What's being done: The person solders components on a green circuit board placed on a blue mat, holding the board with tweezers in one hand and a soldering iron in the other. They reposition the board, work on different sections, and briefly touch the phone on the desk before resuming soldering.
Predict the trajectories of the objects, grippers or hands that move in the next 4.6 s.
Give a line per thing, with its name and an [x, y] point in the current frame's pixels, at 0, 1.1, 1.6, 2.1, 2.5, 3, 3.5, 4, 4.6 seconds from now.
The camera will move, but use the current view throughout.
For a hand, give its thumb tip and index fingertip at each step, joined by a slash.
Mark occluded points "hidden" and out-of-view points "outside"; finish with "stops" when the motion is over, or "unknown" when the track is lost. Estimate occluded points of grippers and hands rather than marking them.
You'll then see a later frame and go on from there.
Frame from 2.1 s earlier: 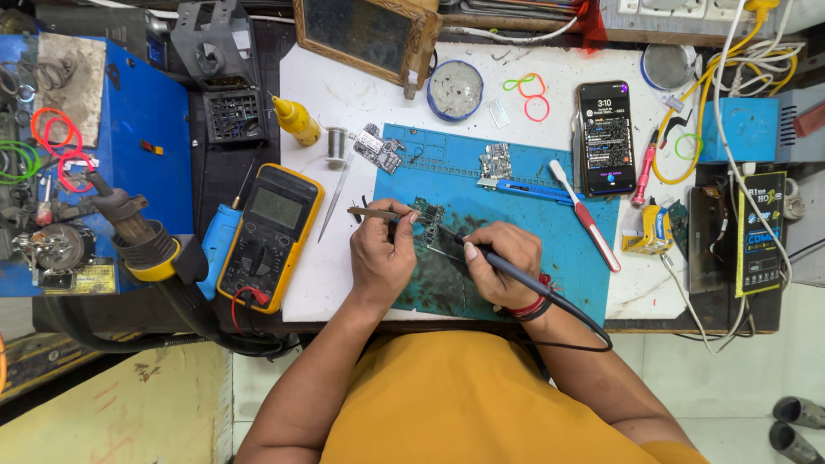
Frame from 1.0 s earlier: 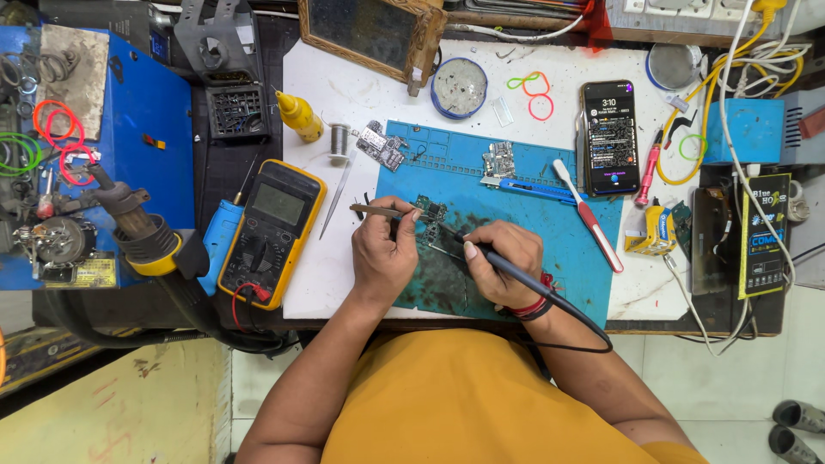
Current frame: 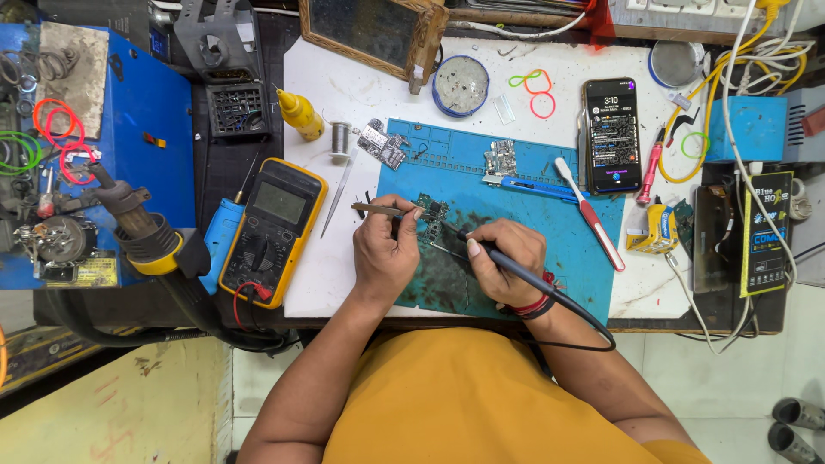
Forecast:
soldering iron: [514, 268] [515, 268] [515, 267] [514, 267] [519, 267] [520, 270] [532, 260] [471, 255] [518, 274]
flat metal tweezers: [387, 210] [386, 208] [386, 209] [385, 208] [386, 207] [380, 208] [379, 209] [367, 272] [387, 204]
left hand: [418, 209]/[410, 208] [418, 208]/[410, 205] [418, 209]/[410, 208] [418, 209]/[410, 208] [417, 209]/[410, 207] [413, 207]/[403, 204] [409, 206]/[399, 202] [397, 266]/[387, 254] [418, 206]/[410, 202]
right hand: [471, 240]/[475, 238] [471, 240]/[475, 238] [473, 240]/[474, 238] [472, 239]/[475, 237] [477, 237]/[480, 235] [480, 234]/[484, 228] [500, 216]/[505, 196] [455, 252]/[448, 209] [481, 239]/[481, 233]

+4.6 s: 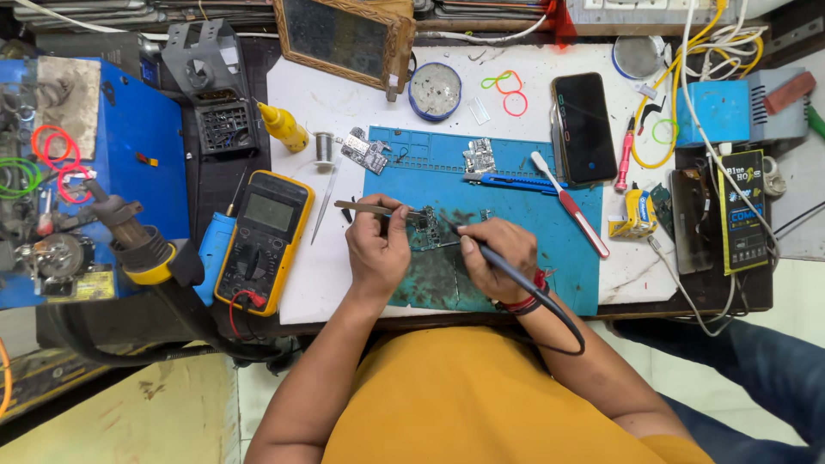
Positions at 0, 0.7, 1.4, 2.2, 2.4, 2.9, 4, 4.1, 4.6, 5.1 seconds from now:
soldering iron: [503, 266] [501, 261] [500, 261] [500, 262] [500, 260] [499, 262] [499, 260] [499, 260] [491, 255] [449, 242]
flat metal tweezers: [374, 209] [382, 211] [382, 212] [381, 212] [381, 211] [381, 212] [381, 212] [381, 212] [378, 212] [352, 214]
left hand: [404, 208]/[395, 205] [411, 211]/[403, 209] [410, 211]/[402, 208] [411, 212]/[402, 208] [410, 212]/[402, 208] [411, 212]/[403, 208] [412, 212]/[404, 210] [411, 211]/[403, 209] [406, 211]/[398, 209] [377, 209]/[366, 205]
right hand: [465, 235]/[465, 229] [464, 238]/[466, 238] [463, 237]/[466, 237] [465, 237]/[467, 237] [464, 237]/[467, 237] [464, 238]/[466, 238] [465, 237]/[466, 237] [466, 237]/[467, 237] [459, 229]/[454, 211] [418, 241]/[436, 198]

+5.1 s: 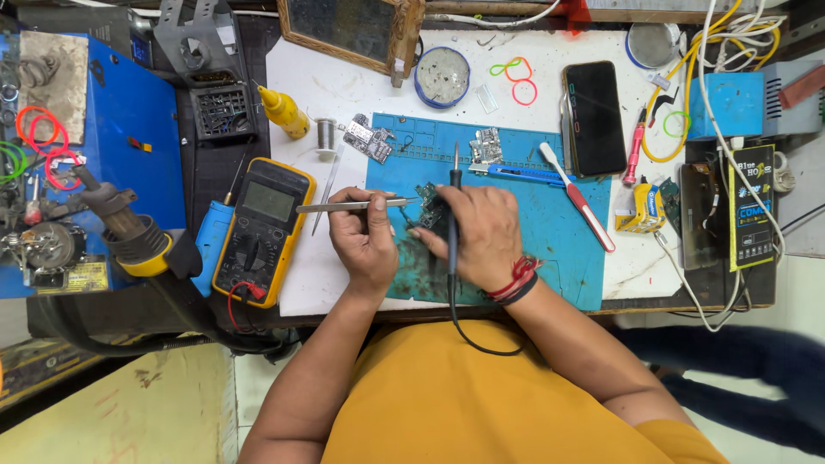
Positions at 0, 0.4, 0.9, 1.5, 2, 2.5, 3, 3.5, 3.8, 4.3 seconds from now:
soldering iron: [454, 235] [524, 240] [508, 256] stops
flat metal tweezers: [355, 205] [383, 201] stops
left hand: [380, 200]/[369, 196] [416, 203]/[408, 200] stops
right hand: [422, 233]/[442, 189] [485, 214]/[493, 202] [468, 231]/[475, 236] [466, 229]/[471, 234] [466, 230]/[472, 235] [467, 229]/[471, 234] [466, 229]/[471, 233] [467, 230]/[471, 233] [468, 229]/[472, 234] [474, 226]/[476, 230]

